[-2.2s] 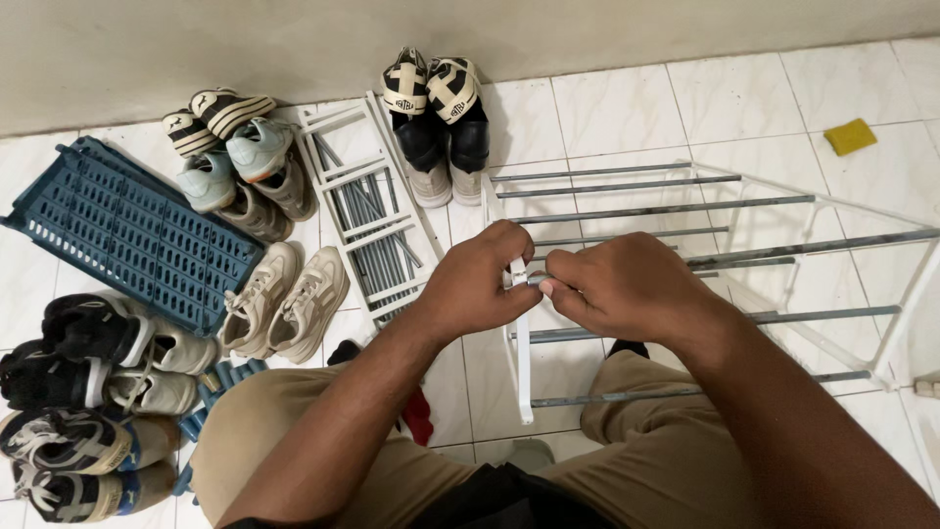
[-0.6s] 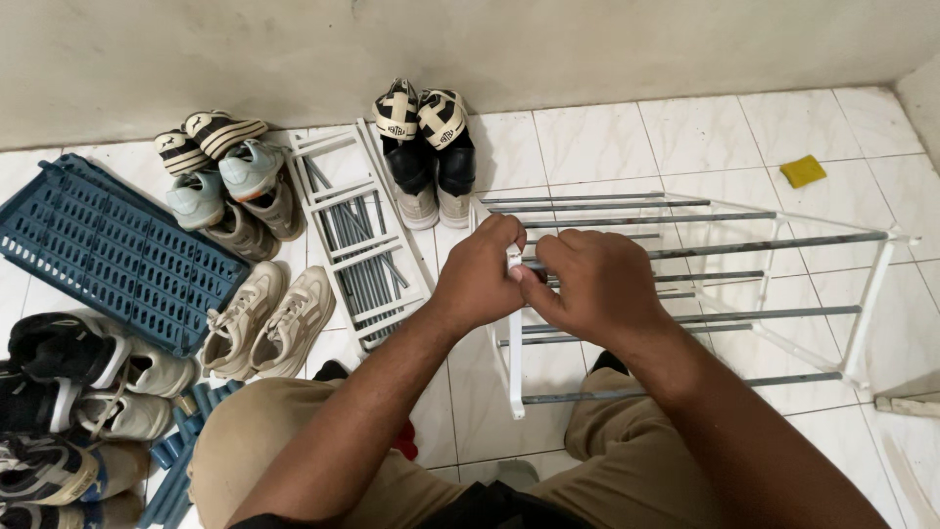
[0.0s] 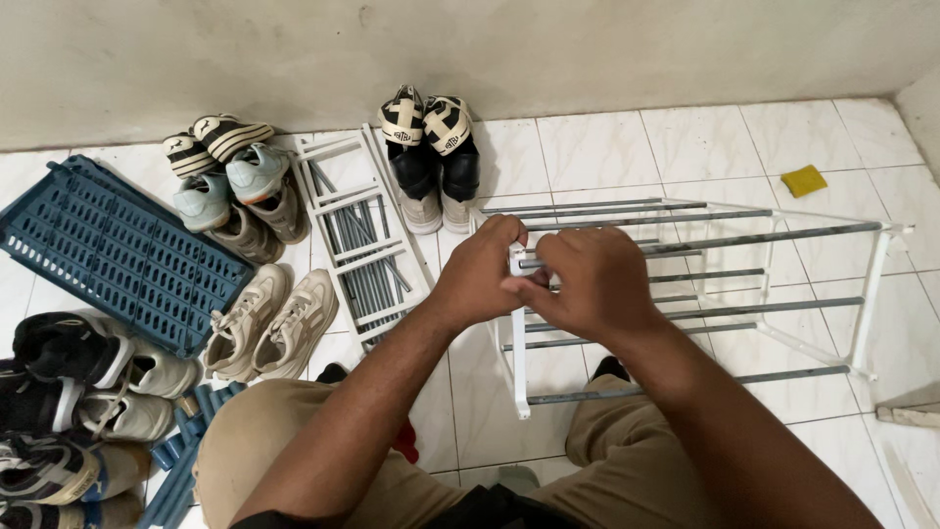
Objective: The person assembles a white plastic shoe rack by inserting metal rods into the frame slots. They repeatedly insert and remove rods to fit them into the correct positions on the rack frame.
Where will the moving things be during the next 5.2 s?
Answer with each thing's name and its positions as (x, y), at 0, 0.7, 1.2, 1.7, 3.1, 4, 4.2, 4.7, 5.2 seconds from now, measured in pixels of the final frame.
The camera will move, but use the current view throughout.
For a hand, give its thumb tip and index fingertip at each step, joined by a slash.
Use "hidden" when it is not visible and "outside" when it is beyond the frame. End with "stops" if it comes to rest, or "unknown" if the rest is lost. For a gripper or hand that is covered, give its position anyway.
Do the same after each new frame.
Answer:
white plastic shoe rack with metal rods: (668, 287) (649, 284) (739, 249) (832, 209) (569, 213) (700, 239) (704, 247) (690, 237) (687, 235)
gray metal rod: (702, 245) (660, 230) (732, 202) (720, 210) hidden (765, 286) (751, 283) (728, 265) (724, 262)
left hand: (545, 277)/(520, 246) (498, 252)/(487, 235) (547, 295)/(520, 271) (530, 296)/(501, 240) (484, 210)/(458, 210) (527, 266)/(527, 272) (524, 264)/(507, 228) (499, 237)/(528, 235) (516, 232)/(525, 250)
right hand: (508, 287)/(555, 279) (750, 197)/(718, 250) (873, 136)/(828, 147) (764, 145)/(734, 173) (640, 217)/(604, 237) (597, 235)/(611, 249) (562, 243)/(578, 255) (528, 259)/(531, 238) (533, 258)/(542, 244)

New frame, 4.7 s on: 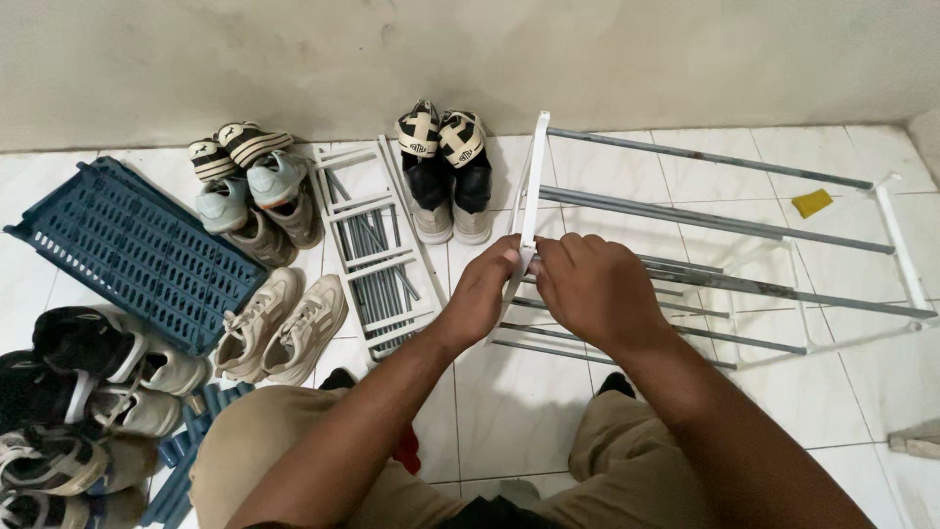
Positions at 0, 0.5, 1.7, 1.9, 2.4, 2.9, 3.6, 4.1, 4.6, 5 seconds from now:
white plastic shoe rack with metal rods: (698, 257) (695, 256) (695, 253) (697, 257) (703, 249) (687, 235) (693, 237) (681, 235) (697, 243) (669, 232)
gray metal rod: (734, 285) (730, 282) (737, 288) (738, 288) (737, 283) (718, 260) (734, 267) (716, 263) (738, 298) (745, 263)
left hand: (511, 252)/(539, 250) (528, 247)/(536, 265) (526, 247)/(522, 270) (527, 250)/(526, 271) (530, 259)/(526, 278) (517, 245)/(522, 261) (524, 253)/(524, 273) (518, 240)/(516, 261) (516, 255)/(515, 268) (481, 221)/(491, 239)
right hand: (539, 273)/(542, 253) (543, 272)/(553, 259) (536, 271)/(552, 268) (535, 274)/(559, 275) (547, 282)/(563, 284) (532, 263)/(556, 265) (537, 272)/(564, 275) (528, 264)/(546, 256) (553, 271)/(559, 288) (562, 273)/(585, 272)

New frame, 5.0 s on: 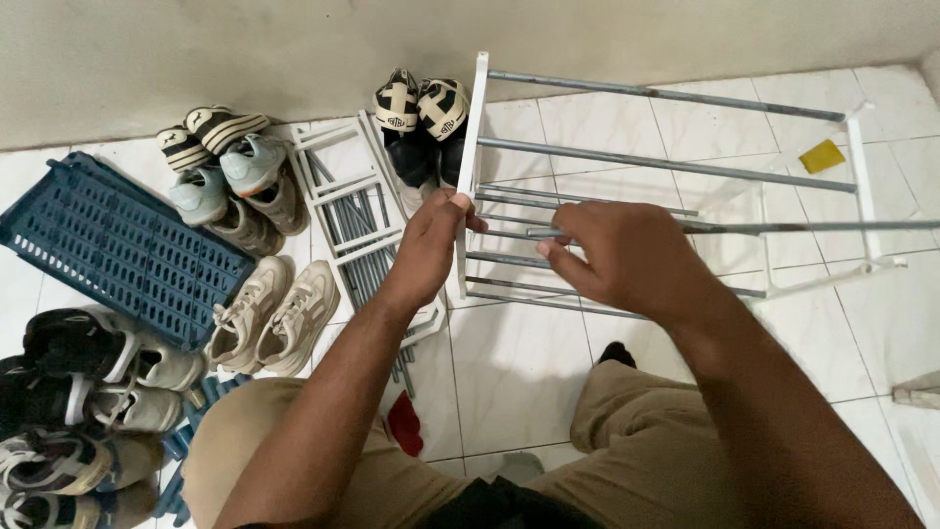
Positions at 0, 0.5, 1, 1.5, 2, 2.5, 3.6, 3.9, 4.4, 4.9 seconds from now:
white plastic shoe rack with metal rods: (661, 198) (643, 158) (639, 159) (628, 159) (622, 151) (617, 147) (604, 146) (616, 147) (630, 154) (645, 181)
gray metal rod: hidden (657, 285) (731, 297) (675, 317) (395, 477) (514, 326) (489, 256) (456, 250) stops
left hand: (461, 198)/(474, 216) (493, 173)/(505, 192) (496, 156)/(502, 179) (494, 147)/(495, 165) (489, 164)/(483, 144) (499, 166)/(489, 152) (474, 203)/(473, 187) (481, 211)/(473, 201) (478, 186)/(483, 216) (493, 251)/(494, 239)
right hand: (547, 249)/(572, 246) (535, 322)/(570, 311) (799, 328)/(779, 287) (770, 258)/(742, 280) (506, 336)/(506, 330) (543, 378)/(533, 373) (503, 342)/(504, 323) (512, 295)/(515, 271) (511, 183)/(509, 149) (499, 202)/(495, 182)

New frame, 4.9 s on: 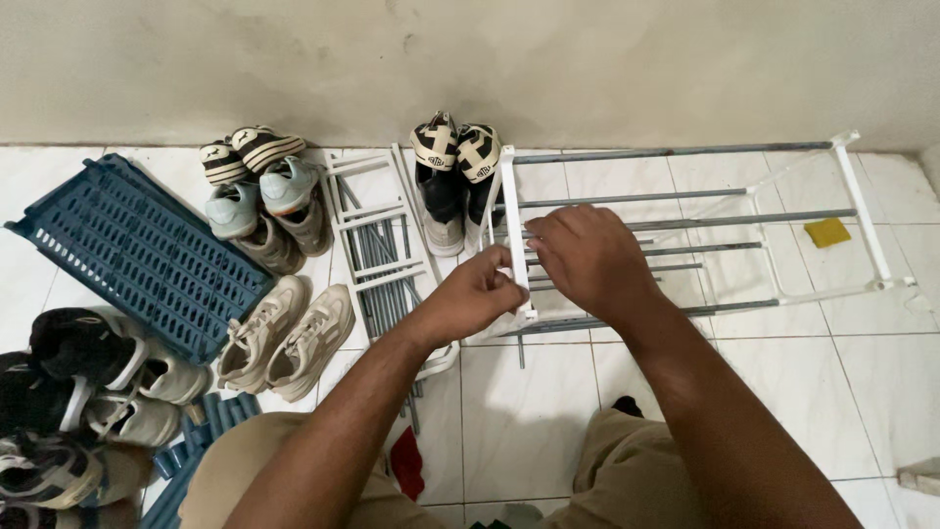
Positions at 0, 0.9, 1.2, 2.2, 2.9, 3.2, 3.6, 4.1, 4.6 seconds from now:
white plastic shoe rack with metal rods: (676, 242) (683, 285) (685, 308) (687, 315) (679, 297) (675, 289) (677, 313) (670, 318) (669, 308)
gray metal rod: (690, 223) (699, 296) (702, 324) (701, 329) (693, 301) (690, 299) (697, 331) (686, 336) (687, 318)
left hand: (519, 293)/(520, 280) (518, 322)/(517, 290) (517, 349)/(519, 316) (523, 351)/(520, 320) (524, 333)/(520, 294) (521, 342)/(517, 306) (523, 376)/(517, 343) (512, 349)/(516, 313) (510, 351)/(510, 314)
right hand: (533, 248)/(531, 229) (542, 322)/(535, 303) (541, 342)/(545, 337) (540, 342)/(553, 347) (532, 323)/(542, 316) (525, 336)/(549, 329) (534, 374)/(546, 356) (524, 348)/(526, 329) (523, 342)/(540, 336)

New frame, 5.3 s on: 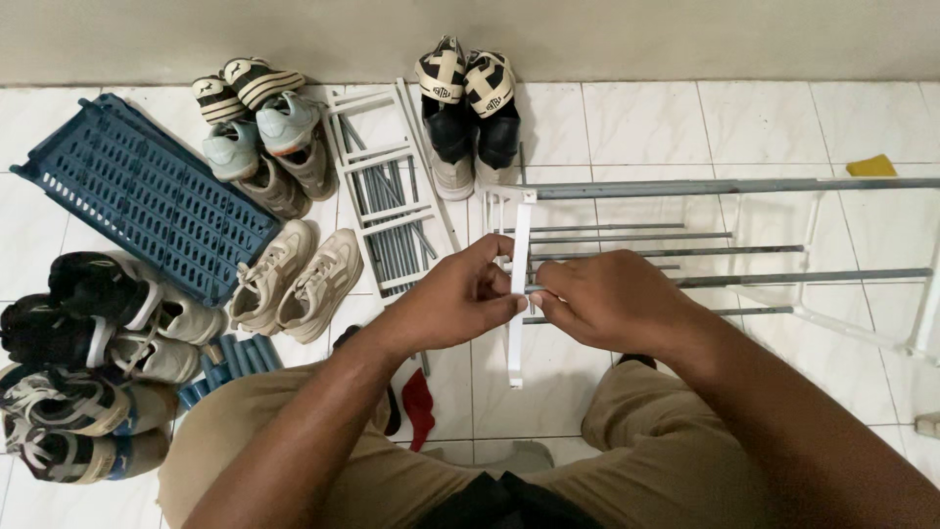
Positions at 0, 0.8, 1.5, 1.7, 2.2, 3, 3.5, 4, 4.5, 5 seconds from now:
white plastic shoe rack with metal rods: (705, 267) (700, 259) (690, 237) (696, 226) (709, 213) (777, 176) (731, 158) (662, 156) (658, 125) (661, 120)
gray metal rod: (730, 281) (723, 272) (699, 253) (699, 233) (708, 211) (825, 173) (744, 160) (689, 138) (680, 137) (692, 131)
left hand: (518, 304)/(525, 268) (516, 285)/(527, 249) (508, 238)/(511, 234) (510, 222)/(513, 212) (519, 217)/(519, 208) (538, 239)/(535, 227) (510, 252)/(506, 245) (470, 252)/(469, 249) (472, 217)/(468, 208) (475, 222)/(472, 210)
right hand: (541, 301)/(560, 301) (522, 310)/(545, 297) (534, 292)/(556, 243) (641, 232)/(661, 267) (845, 178)/(836, 178) (936, 122)/outside (828, 89)/(838, 64) (762, 59)/(768, 29) (740, 82)/(754, 49) (737, 80)/(755, 47)

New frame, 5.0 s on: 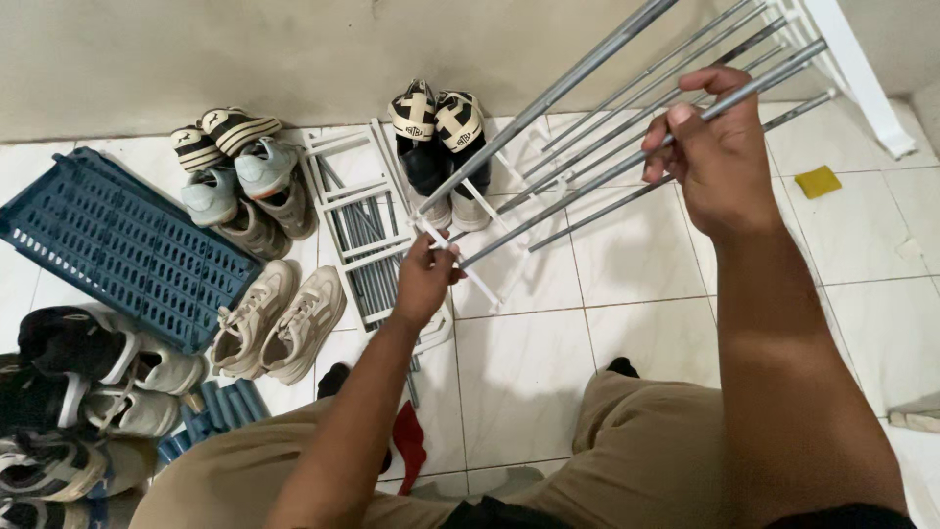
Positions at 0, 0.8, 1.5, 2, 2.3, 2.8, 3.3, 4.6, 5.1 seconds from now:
white plastic shoe rack with metal rods: (617, 147) (643, 185) (650, 231) (699, 275) (701, 279) (710, 282) (718, 277) (726, 284) (724, 289)
gray metal rod: (643, 156) (620, 285) (670, 287) (715, 310) (723, 309) (729, 320) (730, 297) (743, 306) (739, 306)
left hand: (453, 249)/(449, 238) (562, 215)/(547, 155) (540, 239)/(537, 242) (539, 241)/(541, 253) (546, 246)/(546, 265) (545, 259)/(552, 274) (547, 248)/(550, 268) (553, 257)/(554, 276) (548, 248)/(550, 272)
right hand: (677, 110)/(689, 82) (603, 237)/(604, 236) (567, 245)/(576, 232) (558, 238)/(565, 229) (559, 243)/(569, 241) (559, 248)/(555, 263) (560, 245)/(573, 245) (565, 255)/(580, 259) (560, 250)/(580, 250)

